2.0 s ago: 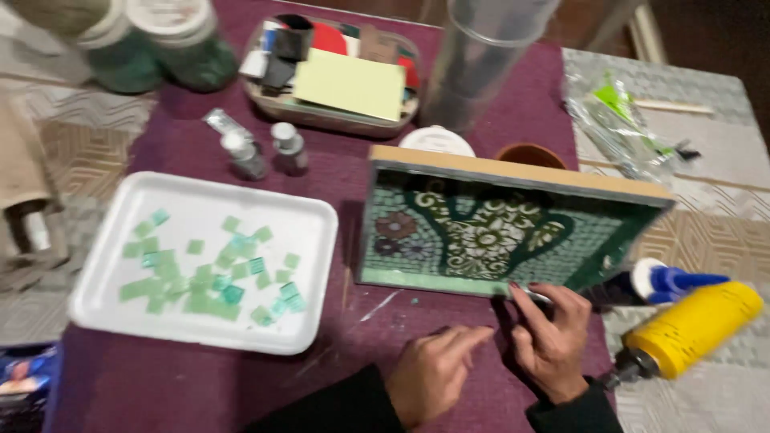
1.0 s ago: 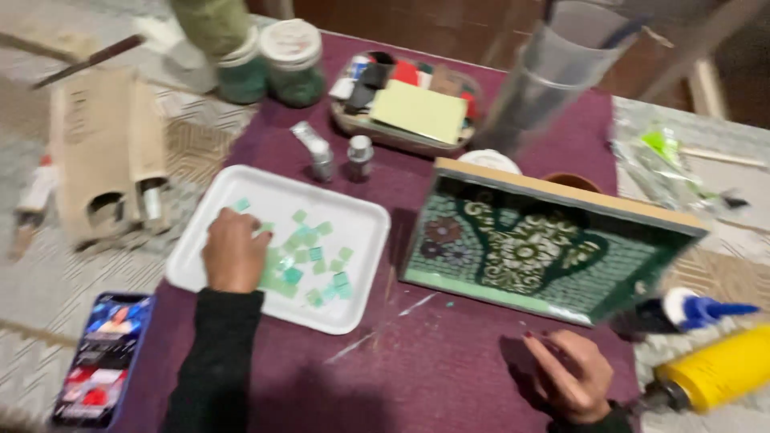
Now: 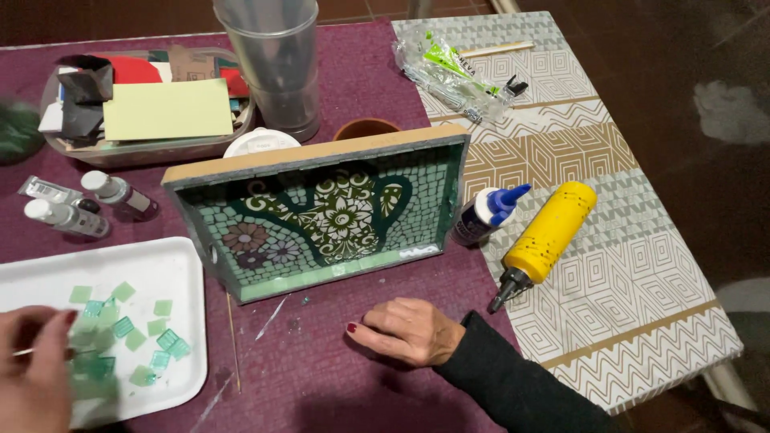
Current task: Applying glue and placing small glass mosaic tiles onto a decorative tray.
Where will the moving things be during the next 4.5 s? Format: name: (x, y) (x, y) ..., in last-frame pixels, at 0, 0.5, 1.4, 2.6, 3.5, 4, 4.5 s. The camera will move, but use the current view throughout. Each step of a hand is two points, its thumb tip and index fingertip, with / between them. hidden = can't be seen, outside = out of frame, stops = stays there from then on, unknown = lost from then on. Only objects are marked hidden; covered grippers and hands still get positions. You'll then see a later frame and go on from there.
small light green glass tile: hidden (384, 306) (402, 254) (391, 255) stops
left hand: (71, 314)/(68, 319) (375, 316)/(380, 299) (407, 348)/(411, 332) (404, 351)/(409, 340) (198, 302)/(203, 288) outside (28, 348)/(18, 338)
right hand: (366, 334)/(353, 328) (397, 314)/(388, 300) (419, 265)/(411, 251) (412, 275)/(402, 250) (458, 272)/(445, 239) unknown

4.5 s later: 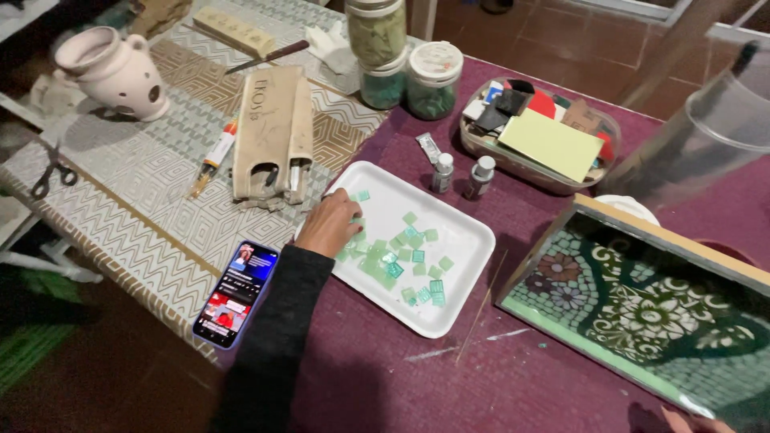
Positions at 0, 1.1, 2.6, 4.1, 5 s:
small light green glass tile: hidden (701, 419) (665, 390) (664, 390) hidden
left hand: (355, 227)/(355, 218) outside/(652, 425) outside outside (360, 233)/(376, 212)
right hand: outside/(690, 407) outside/(709, 426) (684, 419)/(691, 393) (684, 426)/(686, 393) outside/(693, 412)

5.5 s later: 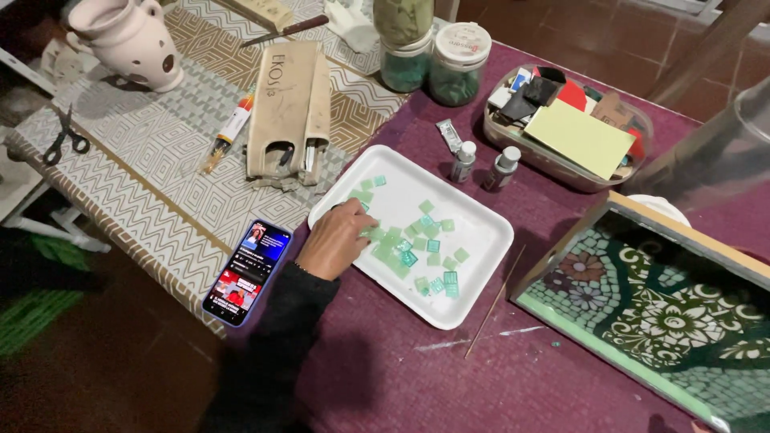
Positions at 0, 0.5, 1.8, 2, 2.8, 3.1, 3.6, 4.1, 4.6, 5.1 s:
small light green glass tile: hidden (386, 216) (742, 428) (736, 423) (728, 419) (727, 419) (735, 422) (726, 420) (727, 419) (735, 424)
left hand: (363, 239)/(373, 229) (384, 220)/(391, 208) outside outside outside outside outside outside outside outside

